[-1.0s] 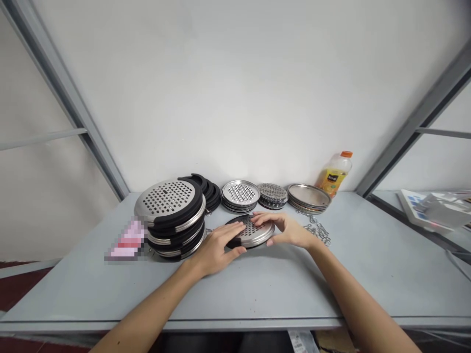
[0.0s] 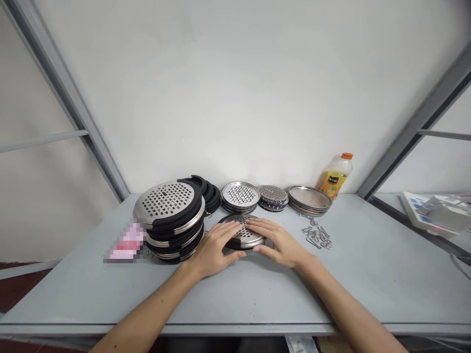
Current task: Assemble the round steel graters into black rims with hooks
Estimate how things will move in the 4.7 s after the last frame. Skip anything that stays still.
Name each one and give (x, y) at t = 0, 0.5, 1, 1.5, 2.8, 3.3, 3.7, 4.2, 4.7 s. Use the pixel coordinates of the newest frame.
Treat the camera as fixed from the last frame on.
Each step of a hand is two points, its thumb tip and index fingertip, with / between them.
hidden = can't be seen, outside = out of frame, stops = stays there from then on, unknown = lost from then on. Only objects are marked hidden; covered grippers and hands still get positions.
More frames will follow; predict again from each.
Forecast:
round steel grater with black rim: (244, 232) (259, 234) (230, 190) (159, 193) (161, 194) stops
left hand: (244, 253)/(245, 226) (258, 242)/(261, 231) (221, 187)/(227, 183) (151, 223)/(166, 197) unknown
right hand: (254, 251)/(244, 226) (269, 236)/(262, 224) (247, 186)/(240, 176) (171, 216)/(166, 201) (187, 194)/(199, 176) unknown

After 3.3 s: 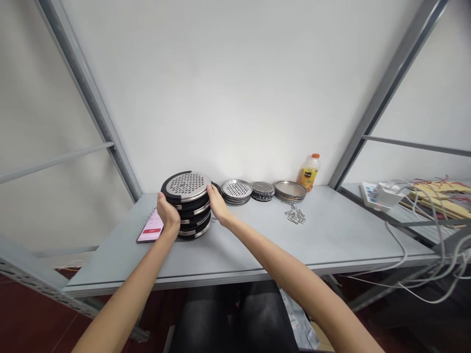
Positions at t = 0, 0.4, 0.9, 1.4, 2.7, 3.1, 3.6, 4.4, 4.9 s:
shallow plain steel dish: (290, 188) (290, 188) (290, 188) (290, 188) (290, 188) (290, 188) (290, 187) (293, 193) (255, 208)

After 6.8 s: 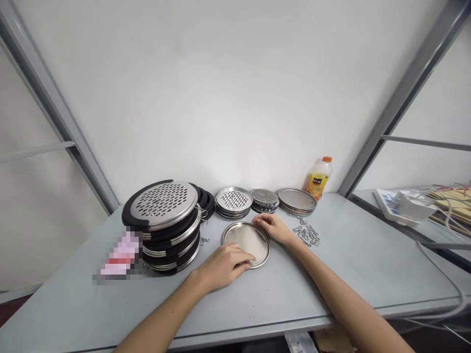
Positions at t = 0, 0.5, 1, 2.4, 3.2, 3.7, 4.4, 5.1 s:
left hand: (250, 265)/(256, 261) (231, 243)/(238, 233) (235, 247)/(235, 235) (236, 250)/(232, 238) (238, 252)/(233, 234) stops
right hand: (256, 219)/(253, 224) (262, 224)/(253, 223) (257, 227)/(250, 226) (265, 217)/(264, 206) (264, 221)/(266, 203) (267, 215)/(272, 198) (268, 208)/(273, 193) (266, 209)/(272, 193)

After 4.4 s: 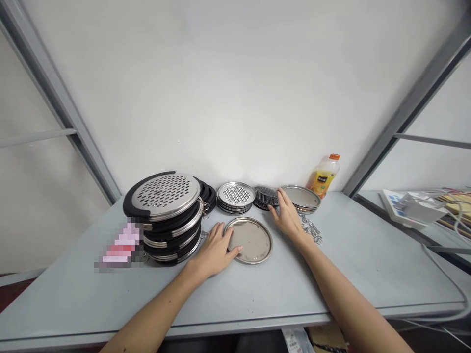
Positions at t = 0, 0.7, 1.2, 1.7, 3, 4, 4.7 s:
perforated spiked steel disc: (266, 193) (267, 192) (269, 189) (269, 193) (239, 201) (240, 208) (244, 221)
left hand: (241, 247)/(235, 228) (240, 246)/(234, 228) (240, 246)/(234, 228) (240, 246)/(235, 228) (224, 213)/(224, 207) (228, 224)/(233, 219) (230, 228)/(232, 232)
right hand: (271, 204)/(276, 189) (269, 205)/(276, 189) (270, 204)/(282, 186) (273, 202)/(282, 186) (252, 228)/(256, 196) (262, 215)/(256, 210) (280, 209)/(287, 195)

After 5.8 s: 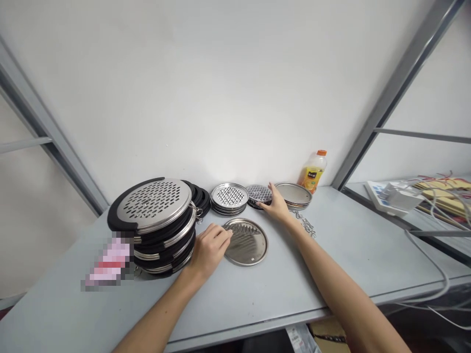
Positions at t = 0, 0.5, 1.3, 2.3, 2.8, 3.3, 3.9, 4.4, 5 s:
perforated spiked steel disc: (241, 230) (243, 232) (245, 233) (244, 237) (244, 238) (244, 241) (245, 241) (244, 242) (240, 247)
left hand: (229, 234)/(231, 242) (231, 238)/(237, 239) (234, 241)/(237, 245) (241, 257)/(235, 227) (239, 257)/(233, 226) (239, 256)/(234, 225) (239, 248)/(232, 233) (238, 250)/(229, 223) (241, 253)/(229, 227)
right hand: (258, 201)/(268, 182) (260, 226)/(254, 218) (255, 240)/(247, 226) (258, 252)/(246, 229) (258, 252)/(244, 232) (255, 254)/(244, 233) (254, 232)/(248, 222) (251, 233)/(245, 222) (250, 233)/(245, 229)

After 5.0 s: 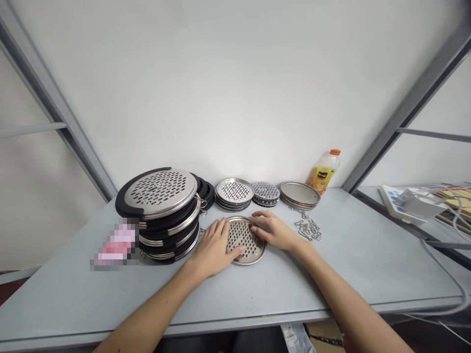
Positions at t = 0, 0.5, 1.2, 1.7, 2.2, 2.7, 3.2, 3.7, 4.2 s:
left hand: (243, 247)/(233, 221) (249, 269)/(236, 217) (250, 268)/(233, 217) (250, 268)/(232, 217) (245, 275)/(235, 219) (239, 278)/(236, 223) (240, 277)/(236, 222) (249, 265)/(231, 214) (245, 267)/(235, 216)
right hand: (254, 228)/(248, 224) (246, 238)/(242, 219) (242, 234)/(241, 220) (244, 232)/(240, 219) (248, 229)/(241, 224) (250, 233)/(242, 228) (250, 233)/(243, 232) (254, 222)/(247, 218) (255, 222)/(249, 218)

